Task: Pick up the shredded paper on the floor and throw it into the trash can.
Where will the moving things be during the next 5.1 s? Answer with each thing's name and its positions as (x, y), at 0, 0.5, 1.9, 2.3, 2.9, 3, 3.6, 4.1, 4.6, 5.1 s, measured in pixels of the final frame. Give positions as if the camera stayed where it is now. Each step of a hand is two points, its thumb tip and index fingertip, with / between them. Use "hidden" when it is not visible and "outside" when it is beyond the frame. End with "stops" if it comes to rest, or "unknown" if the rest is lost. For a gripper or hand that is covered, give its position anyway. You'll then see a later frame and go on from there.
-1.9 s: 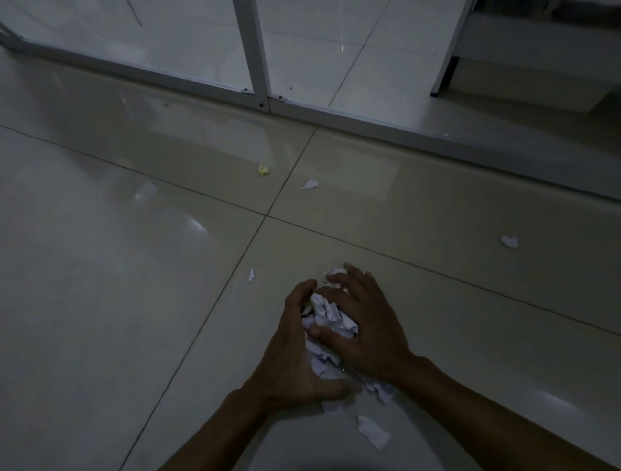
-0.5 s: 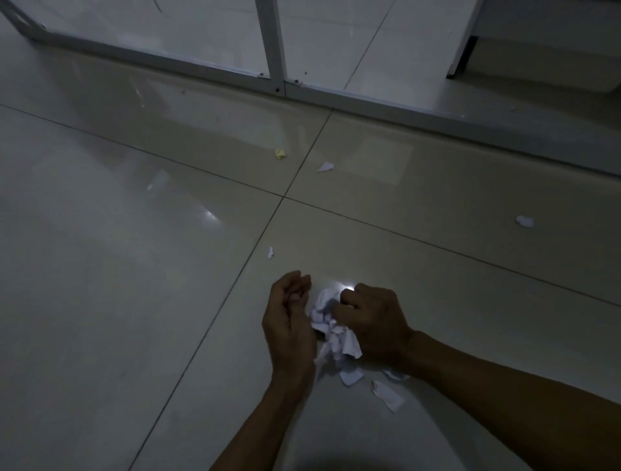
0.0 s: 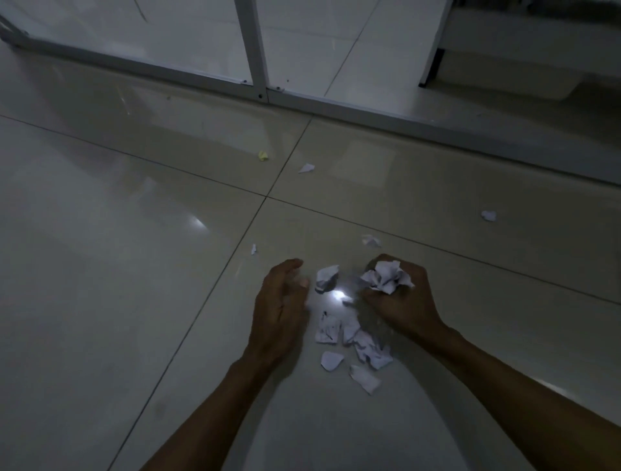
large wad of shredded paper: (386, 277) (453, 293) (545, 333) (537, 332) (494, 302) (477, 297) (407, 275) (398, 263) (390, 217) (391, 218)
small bunch of white paper scraps: (349, 340) (384, 342) (464, 342) (461, 317) (398, 247) (358, 242) hidden hidden hidden hidden
crumpled white paper scrap: (371, 240) (371, 240) (371, 240) (371, 240) (350, 259) (346, 262) hidden hidden hidden hidden
left hand: (307, 278)/(304, 260) (404, 406)/(371, 296) (459, 334)/(419, 315) (411, 300)/(410, 307) (379, 237)/(367, 255) (346, 234)/(344, 257) (256, 244)/(246, 243) (251, 200)/(245, 212) (267, 139)/(246, 153) (305, 155)/(293, 157)
right hand: (367, 284)/(380, 292) (421, 288)/(429, 309) (504, 305)/(506, 293) (492, 301)/(496, 292) (454, 281)/(460, 275) (438, 276)/(446, 269) (370, 261)/(377, 252) (363, 248)/(368, 240) (360, 208)/(361, 200) (363, 209)/(362, 202)

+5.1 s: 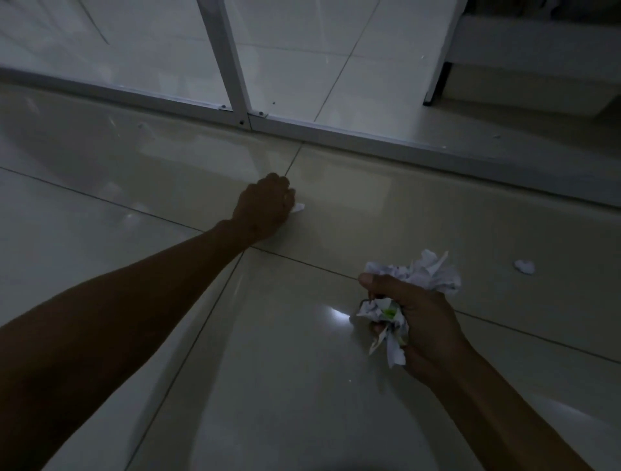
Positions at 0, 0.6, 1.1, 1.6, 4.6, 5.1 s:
large wad of shredded paper: (406, 296) (468, 311) outside outside hidden hidden
left hand: (293, 193)/(279, 195) (307, 197)/(297, 191) (545, 263)/(534, 235) (547, 256)/(516, 260) unknown
right hand: (366, 282)/(365, 272) (413, 287)/(413, 276) (594, 337)/(584, 318) outside unknown

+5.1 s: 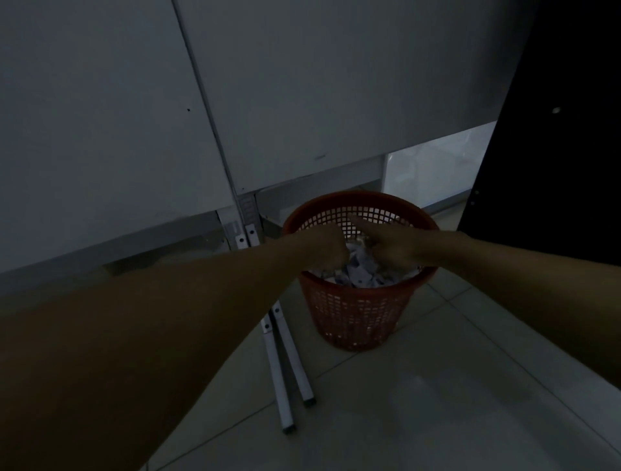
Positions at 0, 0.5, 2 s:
left hand: (340, 233)/(345, 233) (379, 205)/(376, 215) (101, 216)/(87, 174)
right hand: (366, 245)/(367, 215) (397, 166)/(357, 202) (211, 237)/(218, 190)

